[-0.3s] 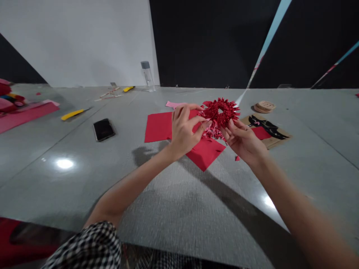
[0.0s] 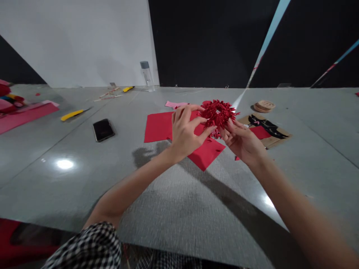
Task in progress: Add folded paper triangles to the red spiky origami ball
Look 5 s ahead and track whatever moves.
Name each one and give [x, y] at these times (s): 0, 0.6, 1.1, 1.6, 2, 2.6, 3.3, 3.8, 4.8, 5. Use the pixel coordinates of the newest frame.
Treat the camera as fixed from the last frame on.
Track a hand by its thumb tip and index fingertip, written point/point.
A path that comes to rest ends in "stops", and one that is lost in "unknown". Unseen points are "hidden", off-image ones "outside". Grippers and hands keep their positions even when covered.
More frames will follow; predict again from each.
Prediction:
red spiky origami ball: [218, 115] [218, 124] [208, 122] [206, 119] [206, 117] [205, 117] [208, 119] stops
left hand: [214, 125]/[207, 123] [212, 116]/[214, 123] [213, 122]/[211, 118] [213, 119]/[206, 114] [218, 128]/[207, 115] [216, 128]/[205, 115] [218, 133]/[207, 116] [219, 132]/[209, 117] [212, 117]/[207, 114] [212, 116]/[207, 115]
right hand: [224, 122]/[228, 120] [228, 118]/[229, 119] [219, 125]/[224, 121] [215, 130]/[222, 122] [216, 127]/[223, 120] [222, 125]/[227, 126] [221, 132]/[215, 132] [221, 132]/[216, 131] [218, 124]/[219, 136] [221, 124]/[224, 132]

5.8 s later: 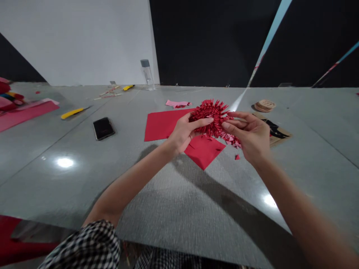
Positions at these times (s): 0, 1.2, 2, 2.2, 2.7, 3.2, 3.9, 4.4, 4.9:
red spiky origami ball: [210, 119] [210, 120] [210, 120] [210, 120] [216, 122] [215, 123] [214, 125] [227, 126] [230, 126]
left hand: [214, 118]/[209, 114] [216, 122]/[211, 118] [215, 121]/[210, 117] [215, 122]/[210, 117] [209, 114]/[210, 117] [202, 108]/[206, 118] [223, 139]/[221, 109] [224, 148]/[226, 111] [222, 154]/[225, 112]
right hand: [221, 123]/[226, 115] [223, 130]/[216, 128] [223, 127]/[220, 126] [222, 127]/[223, 124] [233, 122]/[237, 127] [229, 131]/[238, 133] [231, 135]/[241, 136] [244, 133]/[259, 139] [250, 134]/[262, 138]

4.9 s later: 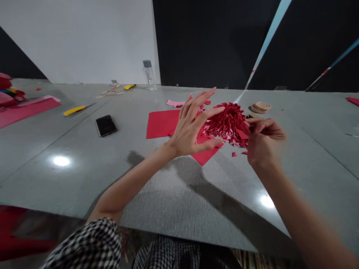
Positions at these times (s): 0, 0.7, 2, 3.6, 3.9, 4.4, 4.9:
red spiky origami ball: [228, 123] [227, 120] [232, 144] [235, 140] [235, 139] [230, 125] [216, 126]
left hand: [221, 146]/[224, 110] [214, 138]/[217, 107] [231, 166]/[234, 128] [225, 163]/[224, 136] [223, 153]/[223, 137] [210, 125]/[212, 125] [195, 125]/[199, 128]
right hand: [245, 130]/[255, 133] [244, 131]/[249, 131] [228, 128]/[237, 137] unknown

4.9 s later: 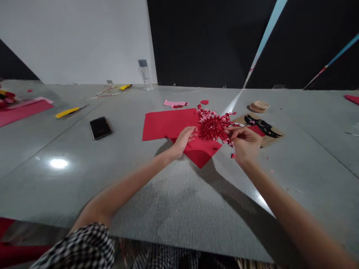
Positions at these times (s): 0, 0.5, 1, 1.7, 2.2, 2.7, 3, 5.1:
red spiky origami ball: [213, 128] [201, 147] [197, 148] [202, 131] [201, 121] [200, 122] [200, 122] [201, 129]
left hand: [191, 127]/[196, 130] [175, 150]/[179, 144] [173, 152]/[178, 148] [194, 116]/[209, 127] [194, 109]/[205, 114] [195, 112]/[203, 114] [196, 113]/[203, 114] unknown
right hand: [229, 136]/[232, 138] [219, 155]/[214, 153] [200, 157]/[193, 141] [202, 141]/[199, 121] [203, 130]/[203, 108] [201, 131]/[200, 113] [201, 129]/[200, 112] [195, 109]/[199, 124]

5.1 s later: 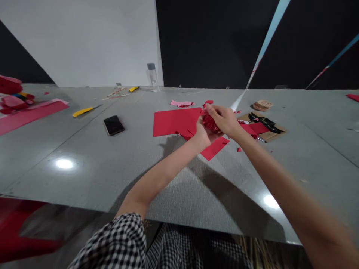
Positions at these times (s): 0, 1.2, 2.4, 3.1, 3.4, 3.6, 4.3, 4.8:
red spiky origami ball: [211, 120] [211, 115] [218, 117] [217, 115] [217, 116] [216, 116] [209, 117] [210, 118]
right hand: [208, 103]/[210, 116] [220, 109]/[219, 113] [222, 114]/[222, 114] [223, 115]/[224, 112] unknown

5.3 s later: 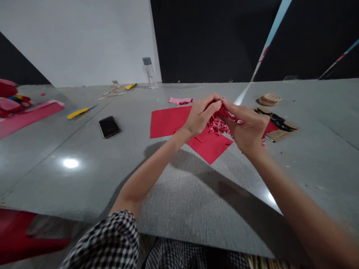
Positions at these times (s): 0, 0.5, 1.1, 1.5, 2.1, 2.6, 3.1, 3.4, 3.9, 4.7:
red spiky origami ball: [220, 110] [219, 111] [214, 118] [215, 117] [212, 118] [216, 120] [218, 122] [215, 123] [214, 118] [213, 118]
left hand: [222, 100]/[223, 108] [221, 101]/[219, 108] [226, 117]/[223, 115] [227, 114]/[226, 113] [219, 111]/[218, 114] [224, 115]/[223, 115] [224, 113]/[223, 117] [220, 114]/[220, 118] [207, 108]/[209, 115] [213, 113]/[215, 110]
right hand: [219, 114]/[219, 104] [219, 112]/[219, 103] [223, 106]/[223, 109] [221, 109]/[222, 110] [235, 105]/[223, 121] [224, 112]/[220, 119] [222, 117]/[220, 124] [219, 116]/[218, 123] [226, 107]/[226, 113] [224, 112]/[227, 110]

